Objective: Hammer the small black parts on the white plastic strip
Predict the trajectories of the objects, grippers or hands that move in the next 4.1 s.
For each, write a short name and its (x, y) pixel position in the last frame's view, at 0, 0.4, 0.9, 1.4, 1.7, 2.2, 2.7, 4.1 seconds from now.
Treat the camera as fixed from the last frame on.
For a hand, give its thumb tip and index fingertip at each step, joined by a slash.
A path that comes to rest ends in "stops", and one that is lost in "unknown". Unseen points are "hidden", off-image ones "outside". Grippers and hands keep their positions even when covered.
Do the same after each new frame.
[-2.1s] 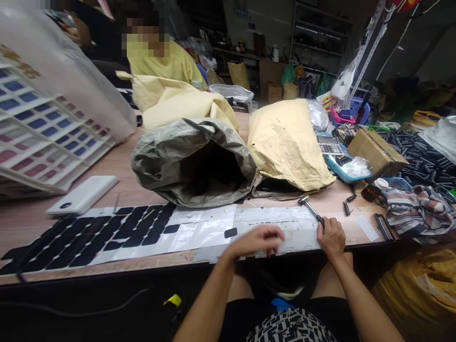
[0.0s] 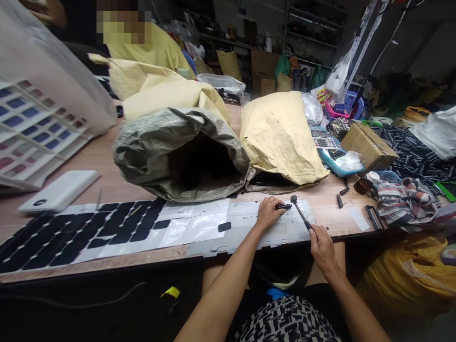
small metal hammer with black grip: (302, 216) (295, 216) (306, 204) (305, 203) (305, 202) (305, 202) (305, 202) (299, 217)
small black part: (284, 206) (281, 206) (284, 206) (300, 256) hidden hidden hidden hidden
small black part: hidden hidden hidden hidden hidden hidden (211, 175) (284, 206)
left hand: (284, 209)/(284, 206) (284, 209)/(284, 206) (284, 209)/(284, 206) (296, 257)/(298, 253) (288, 280)/(287, 271) (205, 174)/(202, 175) (216, 178)/(211, 172) (285, 208)/(286, 205)
right hand: (312, 231)/(307, 227) (306, 232)/(301, 227) (315, 216)/(316, 212) (314, 215)/(316, 211) (314, 215)/(316, 210) (313, 215)/(315, 210) (313, 216)/(315, 210) (310, 230)/(306, 226)

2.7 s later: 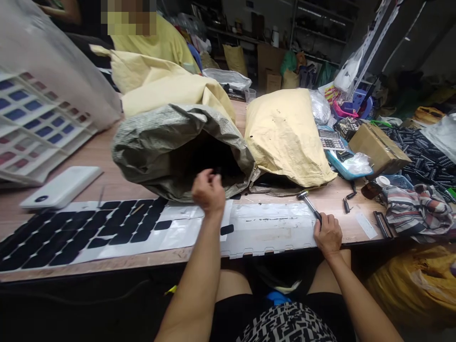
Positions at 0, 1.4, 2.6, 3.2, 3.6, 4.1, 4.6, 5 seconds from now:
small metal hammer with black grip: (311, 206) (305, 222) (311, 206) (312, 206) (312, 205) (311, 206) (314, 206) (307, 218)
small black part: (216, 175) (289, 209) (303, 244) hidden hidden hidden hidden hidden
left hand: (221, 179)/(216, 172) (290, 212)/(292, 208) (298, 248)/(301, 244) (286, 253)/(285, 251) (214, 181)/(209, 180) (285, 207)/(285, 206) (286, 210)/(289, 206) (287, 210)/(289, 207)
right hand: (319, 221)/(321, 215) (316, 237)/(311, 232) (321, 220)/(322, 214) (321, 219)/(322, 214) (321, 220)/(322, 213) (321, 220)/(322, 214) (323, 222)/(321, 215) (317, 236)/(312, 228)

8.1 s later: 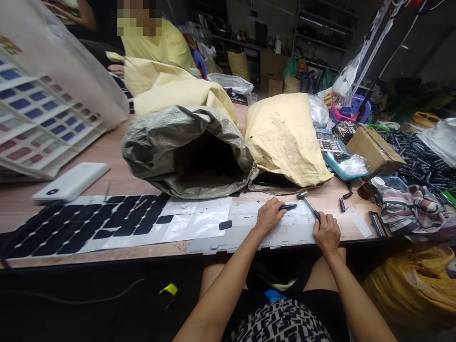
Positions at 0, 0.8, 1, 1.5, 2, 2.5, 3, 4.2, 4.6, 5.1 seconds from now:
small metal hammer with black grip: (310, 206) (301, 219) (299, 216) (308, 205) (308, 203) (308, 204) (308, 205) (306, 206) (305, 214) (295, 217)
small black part: (288, 207) (285, 207) (286, 206) (288, 206) (300, 242) hidden hidden hidden hidden hidden
left hand: (284, 209)/(285, 206) (285, 209)/(286, 206) (285, 209)/(286, 207) (285, 210)/(285, 206) (293, 247)/(295, 244) (286, 282)/(287, 272) (230, 170)/(223, 173) (286, 209)/(288, 206) stops
right hand: (318, 221)/(320, 213) (310, 233)/(306, 227) (308, 233)/(304, 226) (317, 219)/(316, 213) (317, 219)/(318, 212) (317, 219)/(318, 212) (317, 219)/(317, 212) (314, 217)/(316, 213) (313, 228)/(310, 225) (307, 230)/(303, 227)

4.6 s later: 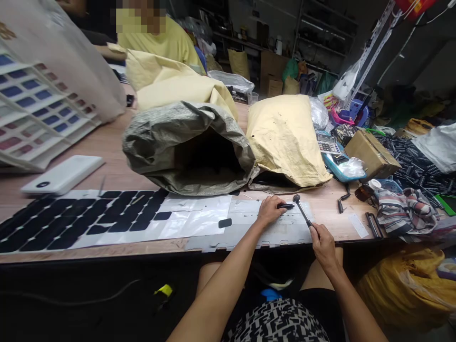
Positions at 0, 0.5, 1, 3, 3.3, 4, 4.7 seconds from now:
small metal hammer with black grip: (304, 214) (295, 216) (305, 203) stops
small black part: hidden hidden hidden hidden hidden (221, 172) (287, 207)
right hand: (312, 227)/(309, 225) (306, 229)/(303, 227) (313, 214)/(315, 212) stops

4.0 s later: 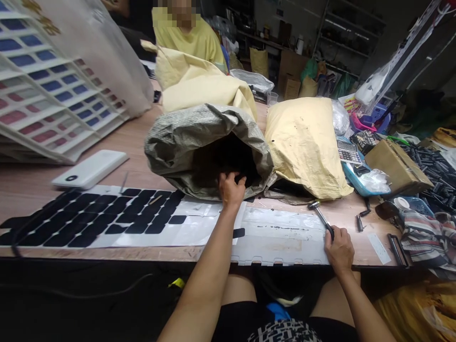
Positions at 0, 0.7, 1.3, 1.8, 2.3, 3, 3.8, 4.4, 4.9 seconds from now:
small metal hammer with black grip: (322, 219) (321, 217) (320, 234) (311, 234) (324, 216) (323, 216) (322, 216) (323, 216) (321, 229)
small black part: (238, 178) (302, 220) (300, 219) (300, 219) (302, 218) hidden hidden hidden hidden
small black part: hidden hidden hidden hidden hidden hidden (238, 188) (301, 218) (300, 218)
left hand: (244, 178)/(241, 174) (301, 223)/(302, 220) (299, 222)/(300, 221) (299, 222)/(301, 220) (301, 221)/(301, 220) (295, 301)/(296, 287) (241, 191)/(238, 188) (300, 221)/(300, 218) (298, 220)/(300, 217)
right hand: (329, 231)/(332, 228) (330, 231)/(330, 228) (329, 253)/(323, 248) (323, 249)/(318, 246) (331, 230)/(333, 226) (331, 230)/(333, 227) (330, 230)/(332, 228) (331, 230)/(332, 227) (331, 247)/(325, 243)

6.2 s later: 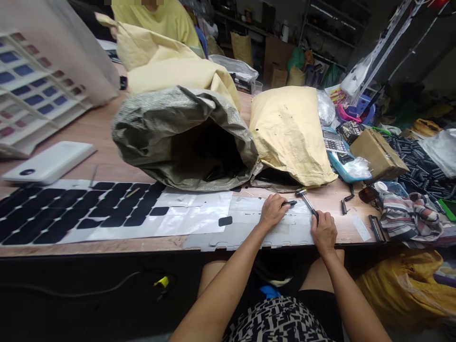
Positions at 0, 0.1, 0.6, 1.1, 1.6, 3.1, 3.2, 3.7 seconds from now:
small metal hammer with black grip: (308, 203) (308, 204) (308, 204) (308, 204) (308, 204) (309, 206) (311, 208) (307, 219)
small black part: (289, 203) (291, 202) (291, 201) (296, 256) (286, 270) hidden hidden hidden
left hand: (288, 204)/(288, 204) (288, 203)/(288, 205) (286, 200)/(285, 209) (293, 257)/(294, 252) (286, 274)/(288, 267) (287, 209)/(288, 207) stops
right hand: (316, 216)/(317, 213) (316, 216)/(317, 213) (316, 217)/(317, 213) (315, 217)/(317, 214) (316, 217)/(317, 214) (317, 219)/(316, 216) (319, 222)/(315, 220) (314, 234)/(309, 232)

